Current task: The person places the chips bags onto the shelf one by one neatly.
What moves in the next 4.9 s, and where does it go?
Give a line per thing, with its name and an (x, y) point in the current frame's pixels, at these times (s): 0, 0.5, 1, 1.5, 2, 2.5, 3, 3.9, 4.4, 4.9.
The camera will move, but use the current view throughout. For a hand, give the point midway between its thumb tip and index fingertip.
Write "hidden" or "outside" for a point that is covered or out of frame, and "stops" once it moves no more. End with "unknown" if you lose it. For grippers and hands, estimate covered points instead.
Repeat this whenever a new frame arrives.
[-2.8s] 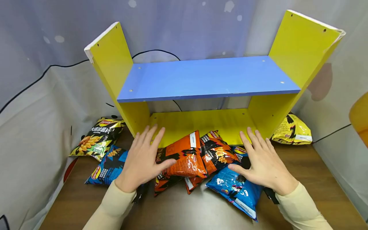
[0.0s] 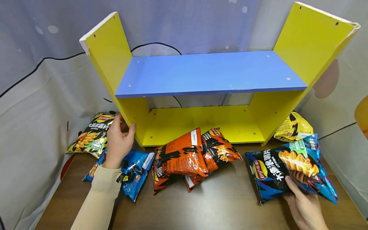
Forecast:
blue Lay's chips bag: hidden hidden (287, 168) (287, 169) (286, 170) (285, 176) (277, 178) (280, 182) (281, 182) (277, 182)

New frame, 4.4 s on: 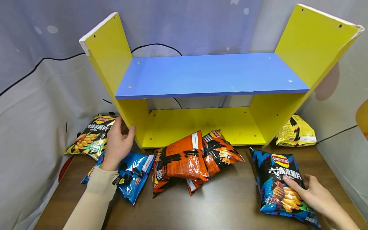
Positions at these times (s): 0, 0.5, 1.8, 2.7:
blue Lay's chips bag: (282, 185) (278, 184) (303, 69) (267, 61)
right hand: (295, 176) (286, 181) (308, 72) (268, 41)

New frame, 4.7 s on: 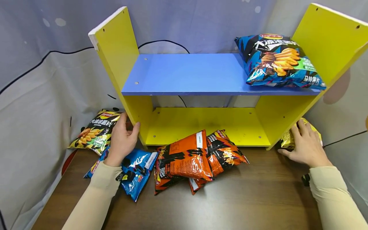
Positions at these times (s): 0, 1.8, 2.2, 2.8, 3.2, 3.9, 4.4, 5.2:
yellow Lay's chips bag: (301, 135) hidden (287, 186) (277, 185) (275, 185) (275, 185) (279, 184) (320, 140)

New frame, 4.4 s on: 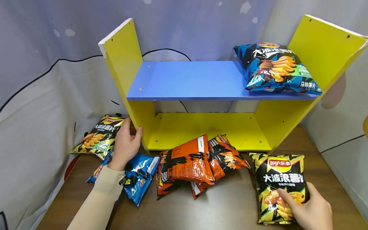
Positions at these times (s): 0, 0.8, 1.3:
yellow Lay's chips bag: (281, 188) (317, 141) hidden
right hand: (288, 186) (319, 144) unknown

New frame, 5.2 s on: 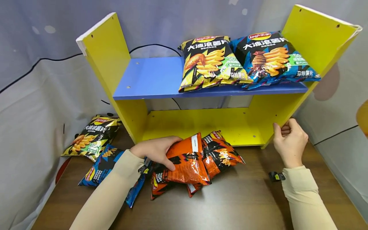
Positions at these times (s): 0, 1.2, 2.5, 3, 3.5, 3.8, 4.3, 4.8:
orange Lay's chips bag: (181, 164) (190, 177) (181, 184) (180, 183) (180, 183) (178, 182) (154, 146) (138, 67)
left hand: (182, 154) (189, 174) (171, 183) (177, 179) (174, 175) (170, 175) (141, 148) (124, 64)

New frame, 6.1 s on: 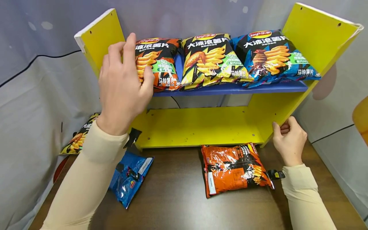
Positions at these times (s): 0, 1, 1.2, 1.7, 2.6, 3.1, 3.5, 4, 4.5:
orange Lay's chips bag: (234, 168) (234, 167) (234, 166) (235, 165) (219, 160) (203, 175) (194, 180) (194, 181) (198, 183)
left hand: (143, 52) (234, 173) (234, 176) (232, 168) (209, 159) (196, 173) (184, 169) (189, 168) (191, 170)

